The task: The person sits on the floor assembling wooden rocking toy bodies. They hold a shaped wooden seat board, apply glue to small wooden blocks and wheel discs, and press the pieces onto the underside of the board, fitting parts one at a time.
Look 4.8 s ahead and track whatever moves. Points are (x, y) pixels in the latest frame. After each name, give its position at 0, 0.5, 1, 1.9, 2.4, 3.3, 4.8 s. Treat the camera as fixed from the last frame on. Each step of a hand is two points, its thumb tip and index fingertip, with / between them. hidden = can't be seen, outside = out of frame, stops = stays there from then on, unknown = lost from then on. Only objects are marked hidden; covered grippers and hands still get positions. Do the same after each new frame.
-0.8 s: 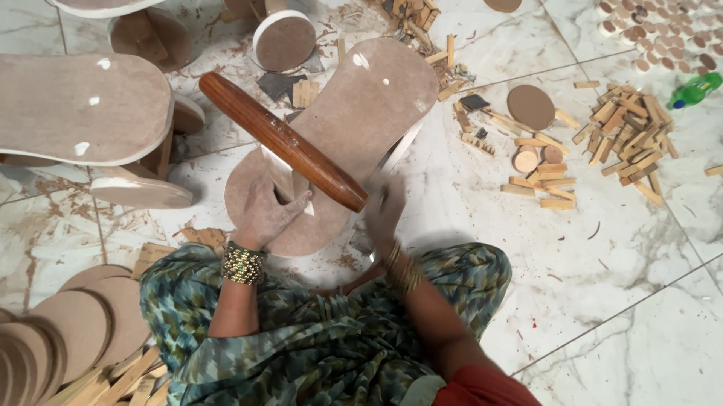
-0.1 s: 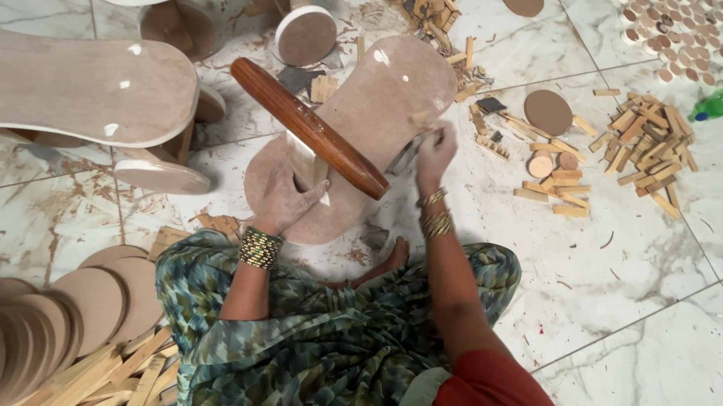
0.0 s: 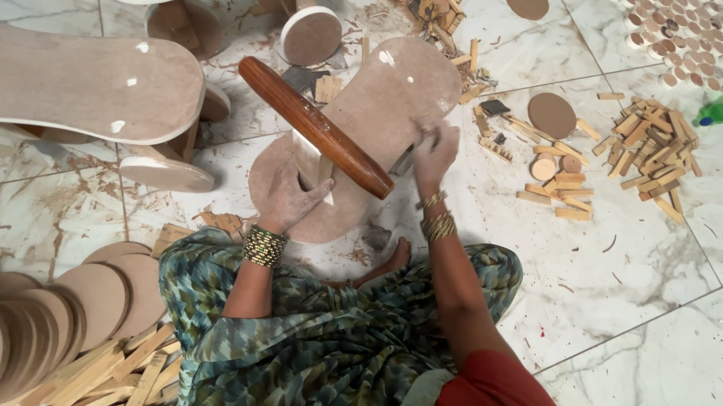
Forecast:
wooden ride-on toy with brown handlebar: (360, 135) (361, 135) (359, 137) (366, 153) (358, 116) (352, 96) (389, 118)
small folded tan sandpaper piece: (423, 123) (406, 114) (409, 156) (403, 185) (404, 177) (407, 162) (479, 175)
left hand: (334, 183)/(316, 157) (335, 182)/(304, 144) (336, 188)/(319, 153) (291, 191)/(289, 177) (319, 182)/(308, 170) (368, 172)/(343, 140) (371, 138)/(352, 115)
right hand: (428, 134)/(428, 132) (415, 118)/(416, 116) (416, 161)/(418, 153) (394, 198)/(402, 180) (416, 138)/(415, 126) (419, 165)/(416, 161) (479, 183)/(489, 174)

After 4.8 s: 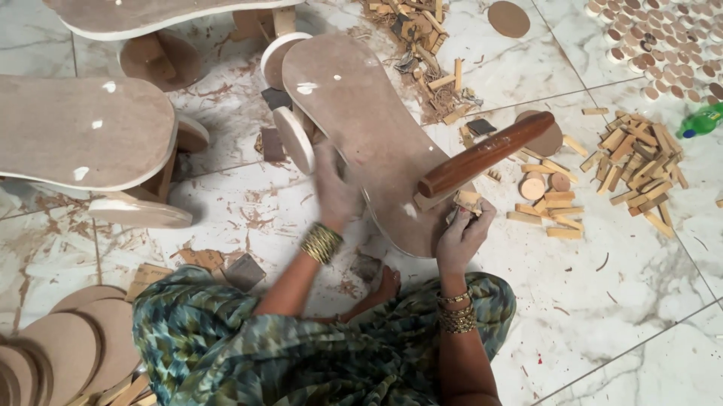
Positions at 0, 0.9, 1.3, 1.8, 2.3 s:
wooden ride-on toy with brown handlebar: (373, 144) (347, 161) (336, 178) (346, 163) (346, 159)
small folded tan sandpaper piece: (467, 200) (534, 161) (492, 151) (466, 147) hidden
left hand: (356, 165)/(335, 141) (266, 200)/(251, 190) (284, 242)/(286, 243) (303, 236)/(307, 230) (302, 238)/(309, 232)
right hand: (467, 208)/(477, 199) (525, 172)/(546, 164) (481, 161)/(491, 153) (471, 160)/(483, 150) (420, 174)/(415, 177)

